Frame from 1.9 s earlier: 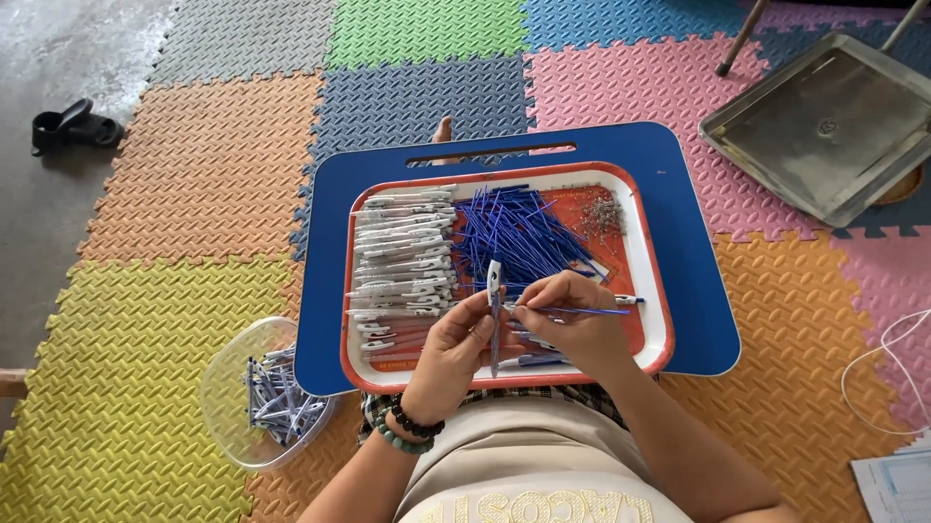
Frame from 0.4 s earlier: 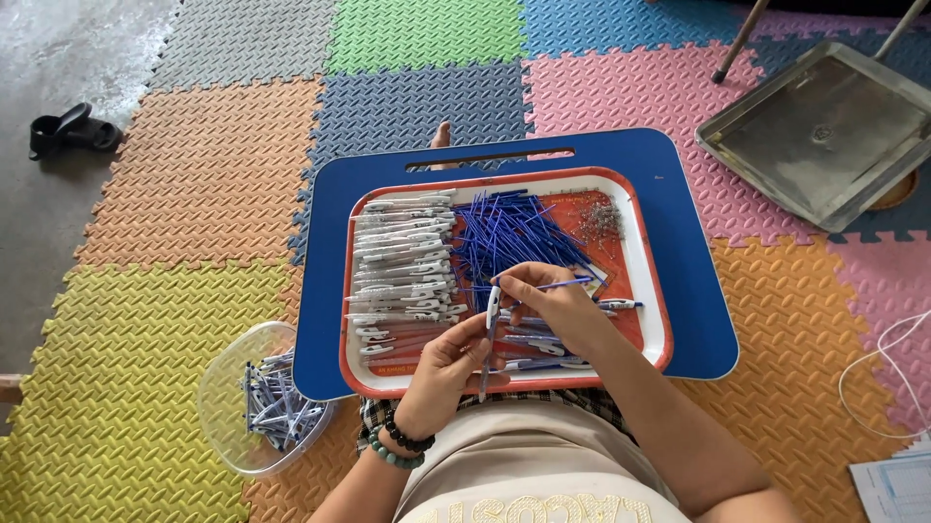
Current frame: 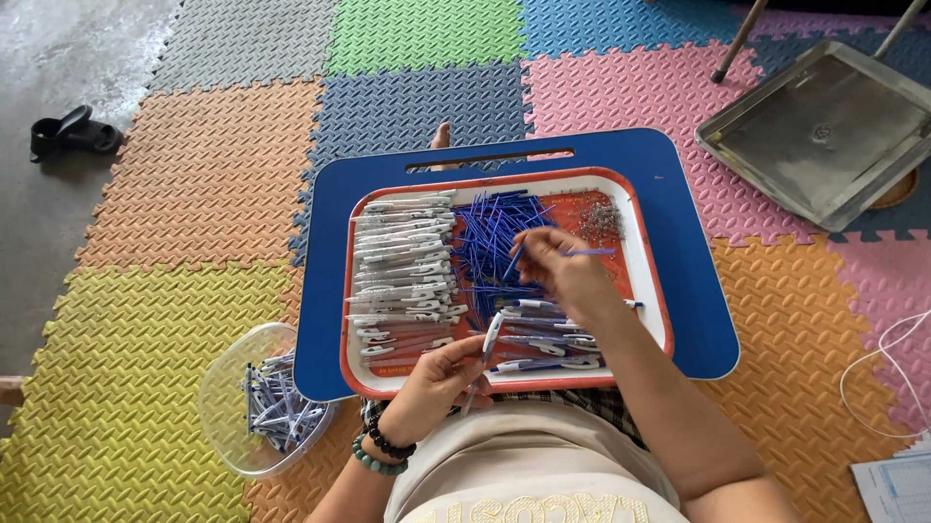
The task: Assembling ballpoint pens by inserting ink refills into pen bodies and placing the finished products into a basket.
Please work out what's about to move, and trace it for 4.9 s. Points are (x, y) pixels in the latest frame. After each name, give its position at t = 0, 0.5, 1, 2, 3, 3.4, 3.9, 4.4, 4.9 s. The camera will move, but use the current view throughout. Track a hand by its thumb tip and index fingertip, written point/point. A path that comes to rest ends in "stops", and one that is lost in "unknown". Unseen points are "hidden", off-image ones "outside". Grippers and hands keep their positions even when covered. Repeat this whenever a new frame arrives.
clear pen with white clip: (484, 356) (464, 355) (446, 363) (395, 275) (388, 288) stops
clear pen with white clip: hidden hidden hidden hidden hidden (547, 328) (483, 320) (484, 323) (486, 327)
blue ink refill: hidden hidden (486, 306) (645, 191) (601, 273) (639, 265) (543, 283) (538, 294) (534, 312)
left hand: (478, 367)/(493, 338) (461, 340)/(474, 315) (451, 331)/(463, 325) (396, 280)/(402, 273) (539, 345)/(537, 337) (527, 336)/(541, 324) (479, 336)/(482, 296) (477, 340)/(490, 302) (485, 348)/(486, 301)
right hand: (533, 239)/(519, 241) (503, 258)/(517, 219) (505, 279)/(483, 291) (633, 196)/(623, 203) (592, 289)/(588, 283) (630, 270)/(616, 270) (510, 302)/(519, 292) (496, 316)/(500, 304) (496, 320)/(504, 309)

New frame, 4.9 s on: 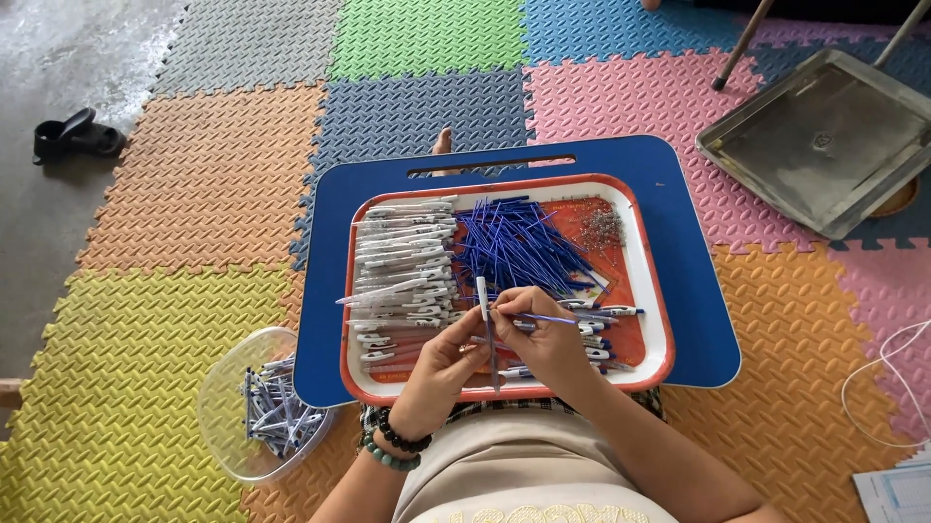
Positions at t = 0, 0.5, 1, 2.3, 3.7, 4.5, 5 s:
clear pen with white clip: (487, 331) (479, 336) (489, 346) (480, 376) (400, 279) hidden hidden
clear pen with white clip: hidden hidden hidden hidden hidden (566, 311) (538, 309)
blue ink refill: hidden hidden hidden (502, 313) (653, 194) hidden hidden
left hand: (485, 352)/(488, 305) (473, 348)/(483, 310) (479, 363)/(496, 327) (479, 366)/(492, 362) (395, 299)/(405, 276) (395, 297)/(362, 267) (430, 312)/(387, 279)
right hand: (497, 324)/(506, 313) (526, 296)/(536, 235) (506, 276)/(501, 284) (516, 296)/(493, 300) (643, 194)/(638, 196) (573, 316)/(576, 309) (544, 324)/(539, 306)

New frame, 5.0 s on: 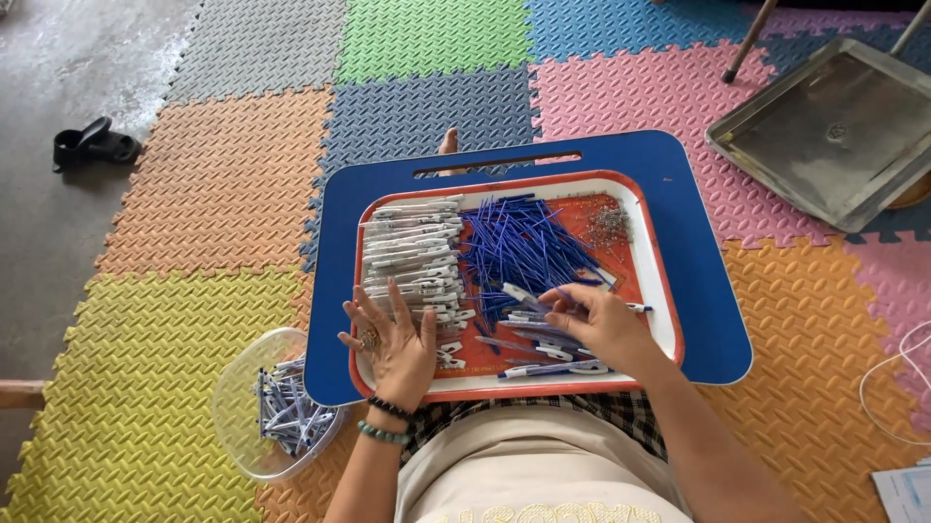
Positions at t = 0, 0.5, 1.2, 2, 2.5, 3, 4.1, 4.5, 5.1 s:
clear pen with white clip: (541, 307) (490, 334) (483, 350) (499, 360) (498, 358) (495, 362) (489, 370) (449, 371) (403, 271)
blue ink refill: hidden (531, 323) (546, 303) (559, 353) (540, 397) hidden hidden hidden hidden
blue ink refill: hidden hidden hidden hidden hidden hidden hidden (504, 302) (645, 203)
blue pen plunger: hidden hidden hidden (482, 306) hidden hidden (501, 294) hidden hidden
left hand: (435, 310)/(392, 278) (484, 349)/(444, 293) (479, 344)/(481, 311) (496, 367)/(503, 327) (497, 360)/(500, 324) (491, 359)/(496, 322) (488, 362)/(491, 315) (456, 345)/(476, 338) (389, 281)/(402, 265)
right hand: (548, 321)/(542, 303) (505, 353)/(503, 338) (514, 324)/(526, 316) (507, 360)/(517, 349) (502, 367)/(502, 358) (516, 275)/(522, 262) (514, 271)/(501, 284) (511, 287)/(501, 294) (631, 207)/(631, 206)

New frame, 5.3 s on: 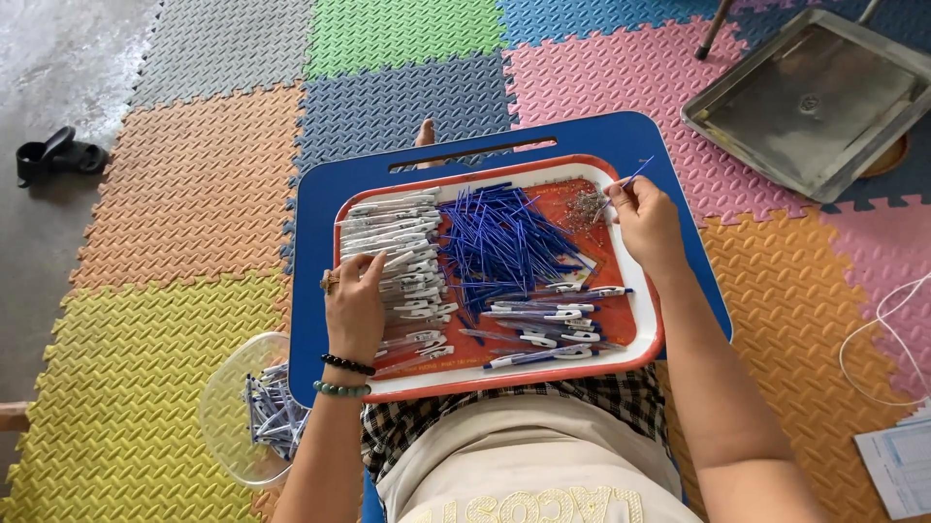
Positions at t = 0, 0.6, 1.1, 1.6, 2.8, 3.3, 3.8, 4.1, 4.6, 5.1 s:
clear pen with white clip: hidden hidden (537, 320) (475, 342) (478, 338) (473, 336) (484, 348) (487, 353) (486, 341) (454, 329)
blue ink refill: (624, 185) hidden hidden (554, 283) (525, 339) (536, 297) hidden hidden hidden hidden
left hand: (373, 279)/(385, 257) (436, 298)/(443, 277) (494, 331)/(498, 295) (472, 339)/(474, 308) (484, 344)/(475, 308) (476, 338)/(470, 304) (487, 350)/(488, 319) (491, 356)/(495, 321) (489, 336)/(493, 306) (453, 324)/(450, 297)
right hand: (613, 185)/(609, 194) (617, 293)/(610, 274) (583, 308)/(574, 290) (547, 281)/(513, 299) (487, 342)/(498, 333) (496, 314)/(504, 288) (491, 284)/(490, 281) (493, 293)/(493, 301) (507, 269)/(501, 275) (548, 274)/(555, 277)

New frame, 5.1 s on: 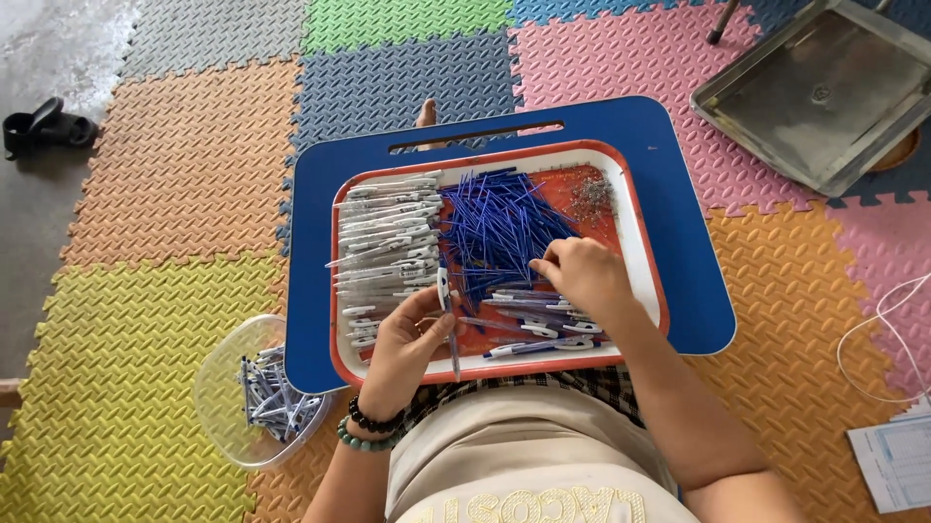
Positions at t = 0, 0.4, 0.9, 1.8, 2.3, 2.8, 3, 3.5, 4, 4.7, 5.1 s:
clear pen with white clip: (449, 321) (458, 327) (465, 305) (467, 304) (469, 306) (480, 324) (480, 334) (465, 344) (435, 358) (390, 315) (385, 321)
blue ink refill: hidden hidden (521, 269) (513, 302) (525, 228) hidden hidden hidden hidden hidden hidden
blue ink refill: hidden hidden hidden hidden hidden hidden hidden hidden (488, 277) (638, 184) (649, 182)
blue pen plunger: hidden hidden hidden hidden hidden (483, 263) (498, 251) hidden hidden hidden hidden
left hand: (448, 316)/(446, 289) (458, 318)/(457, 291) (463, 304)/(459, 271) (470, 304)/(457, 269) (468, 303)/(463, 271) (479, 322)/(477, 291) (481, 331)/(482, 300) (470, 331)/(466, 294) (447, 330)/(456, 311) (399, 312)/(401, 301) (481, 315)/(488, 312)
right hand: (545, 267)/(553, 270) (535, 269)/(544, 269) (479, 292)/(489, 280) (469, 296)/(482, 295) (503, 258)/(507, 229) (483, 252)/(485, 262) (513, 211)/(501, 221) (477, 276)/(461, 287) (490, 278)/(476, 281) (624, 189)/(617, 189) (637, 180)/(629, 181)

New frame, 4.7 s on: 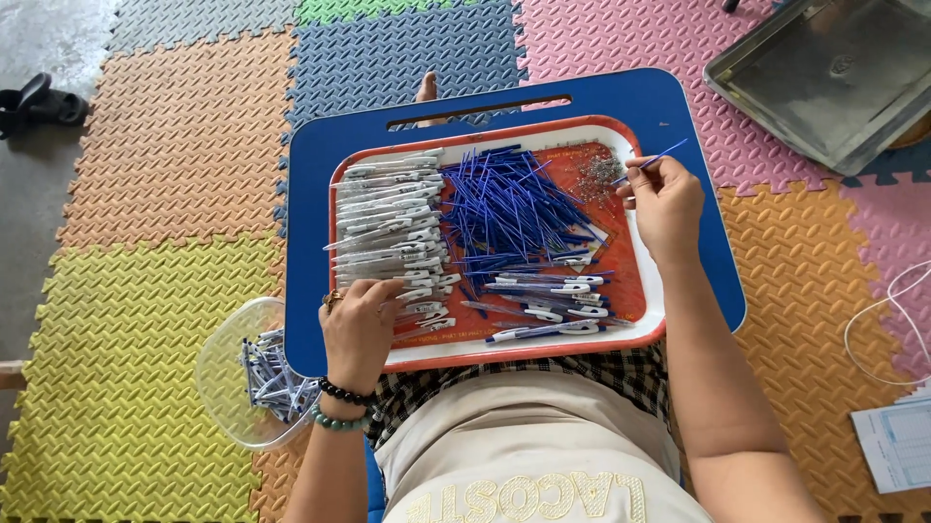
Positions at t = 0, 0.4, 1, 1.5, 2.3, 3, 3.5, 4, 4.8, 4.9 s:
clear pen with white clip: (543, 331) (543, 331) (545, 329) (481, 296) (483, 315) (482, 315) (484, 337) (466, 327) (442, 334) (440, 320)
blue ink refill: (650, 161) (662, 159) (656, 182) (538, 265) (535, 289) (521, 303) (537, 241) (540, 238) hidden hidden
blue pen plunger: hidden hidden hidden (426, 286) (459, 261) (478, 268) (493, 273) (489, 262) hidden hidden
left hand: (402, 297)/(404, 286) (486, 300)/(493, 296) (512, 336)/(510, 328) (455, 290)/(440, 273) (457, 289)/(459, 256) (464, 288)/(466, 261) (478, 307)/(485, 286) (465, 306)/(476, 282) (439, 295)/(454, 276) (438, 293)/(456, 277)
right hand: (636, 166)/(628, 166) (650, 157)/(641, 158) (629, 186)/(628, 189) (515, 284)/(518, 279) (482, 304)/(493, 298) (487, 300)/(489, 286) (495, 251)/(494, 264) (498, 246)/(487, 248) (482, 249)/(468, 251) (476, 264)/(458, 283)

